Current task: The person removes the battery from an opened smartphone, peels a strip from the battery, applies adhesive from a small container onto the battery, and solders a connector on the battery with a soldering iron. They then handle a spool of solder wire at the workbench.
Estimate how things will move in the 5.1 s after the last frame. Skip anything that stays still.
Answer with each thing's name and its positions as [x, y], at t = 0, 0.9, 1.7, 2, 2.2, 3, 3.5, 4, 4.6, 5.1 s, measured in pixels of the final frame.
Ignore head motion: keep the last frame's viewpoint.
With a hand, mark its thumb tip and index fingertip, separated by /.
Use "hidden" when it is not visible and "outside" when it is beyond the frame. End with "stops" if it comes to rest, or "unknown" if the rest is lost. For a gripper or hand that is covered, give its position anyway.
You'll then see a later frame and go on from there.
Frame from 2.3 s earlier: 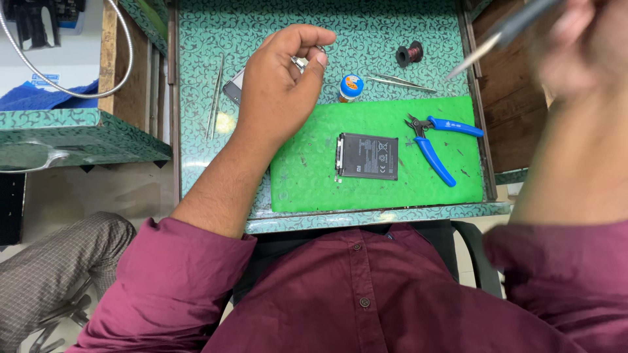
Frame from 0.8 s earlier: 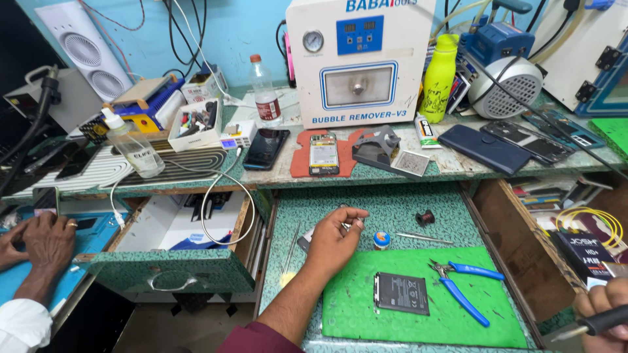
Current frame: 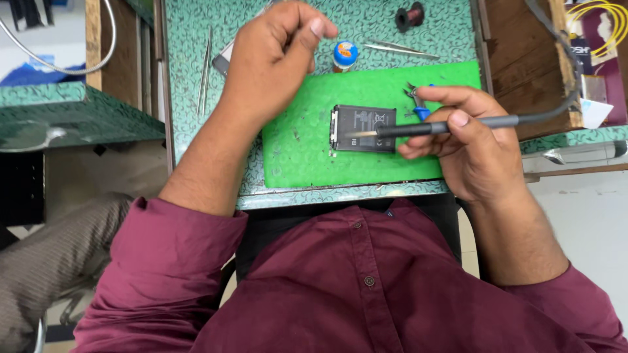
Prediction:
grey soldering iron with black grip: [444, 126] [432, 103] [413, 106] [412, 108] [411, 108] [409, 109] [410, 109] [414, 108] [414, 79] [405, 85]
black Mi phone battery: [365, 129] [363, 134] [363, 142] [363, 142] [362, 141] [362, 142] [362, 142] [362, 142] [362, 152] [363, 152]
left hand: [321, 27]/[331, 31] [336, 160]/[304, 51] [329, 157]/[297, 66] [330, 158]/[299, 69] [328, 160]/[298, 71] [328, 160]/[300, 71] [328, 160]/[299, 72] [328, 158]/[300, 72] [319, 161]/[300, 73] [323, 161]/[304, 78]
right hand: [453, 118]/[433, 107] [402, 102]/[416, 100] [388, 109]/[396, 106] [385, 111]/[397, 110] [384, 113]/[396, 110] [380, 113]/[395, 111] [382, 112]/[395, 112] [387, 114]/[400, 110] [398, 91]/[399, 88] [396, 99]/[391, 88]

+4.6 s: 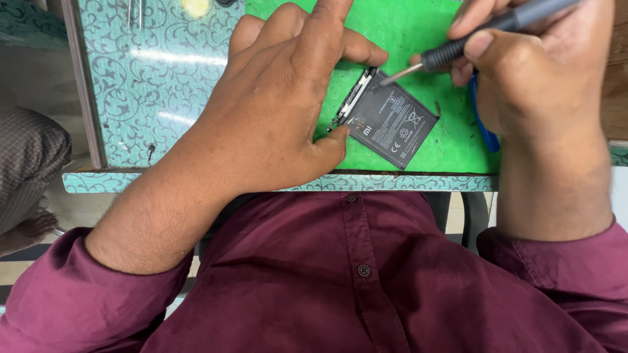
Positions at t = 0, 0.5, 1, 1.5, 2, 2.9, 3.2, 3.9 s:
grey soldering iron with black grip: [508, 22] [486, 28] [486, 29] [487, 27] [487, 29] [488, 29] [487, 29] [495, 28]
left hand: [330, 128]/outside [338, 131]/outside [338, 130]/outside [342, 130]/outside [340, 132]/outside [349, 131]/[365, 9] [348, 131]/[358, 10] [347, 132]/[365, 10]
right hand: [475, 36]/[475, 31] [462, 49]/[461, 29] [458, 50]/[458, 36] [461, 50]/[455, 42] [461, 50]/[454, 42] [458, 47]/[453, 44] [459, 49]/[456, 42] [463, 49]/[464, 41]

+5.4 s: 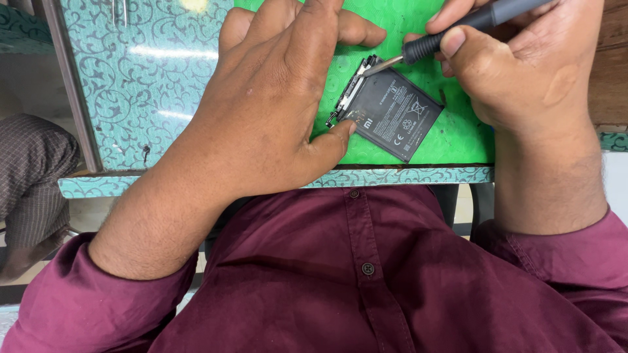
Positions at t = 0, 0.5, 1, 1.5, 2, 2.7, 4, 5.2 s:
grey soldering iron with black grip: [488, 16] [491, 17] [496, 11] [488, 11] [487, 11] outside outside hidden
left hand: [341, 124]/outside [342, 124]/outside [339, 123]/outside [339, 124]/outside [337, 123]/outside [327, 48]/outside outside outside
right hand: [455, 35]/[457, 33] [461, 39]/[458, 31] [465, 37]/[460, 28] [457, 33]/[455, 23] [456, 34]/[456, 21] outside outside outside

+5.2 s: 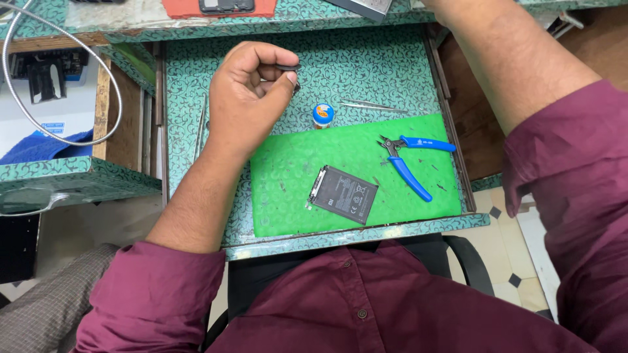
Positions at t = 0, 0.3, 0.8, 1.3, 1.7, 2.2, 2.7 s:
left hand: [301, 65]/[297, 49] [300, 72]/[296, 55] [310, 74]/[306, 59] [304, 63]/[302, 38] [292, 62]/[292, 34] [288, 75]/[289, 47] [275, 68]/[278, 51]
right hand: [364, 16]/[378, 18] [361, 15]/[374, 17] [357, 19]/[369, 21] [379, 19]/[390, 22] [397, 89]/[400, 89] [320, 107]/[308, 82] [323, 78]/[325, 81]

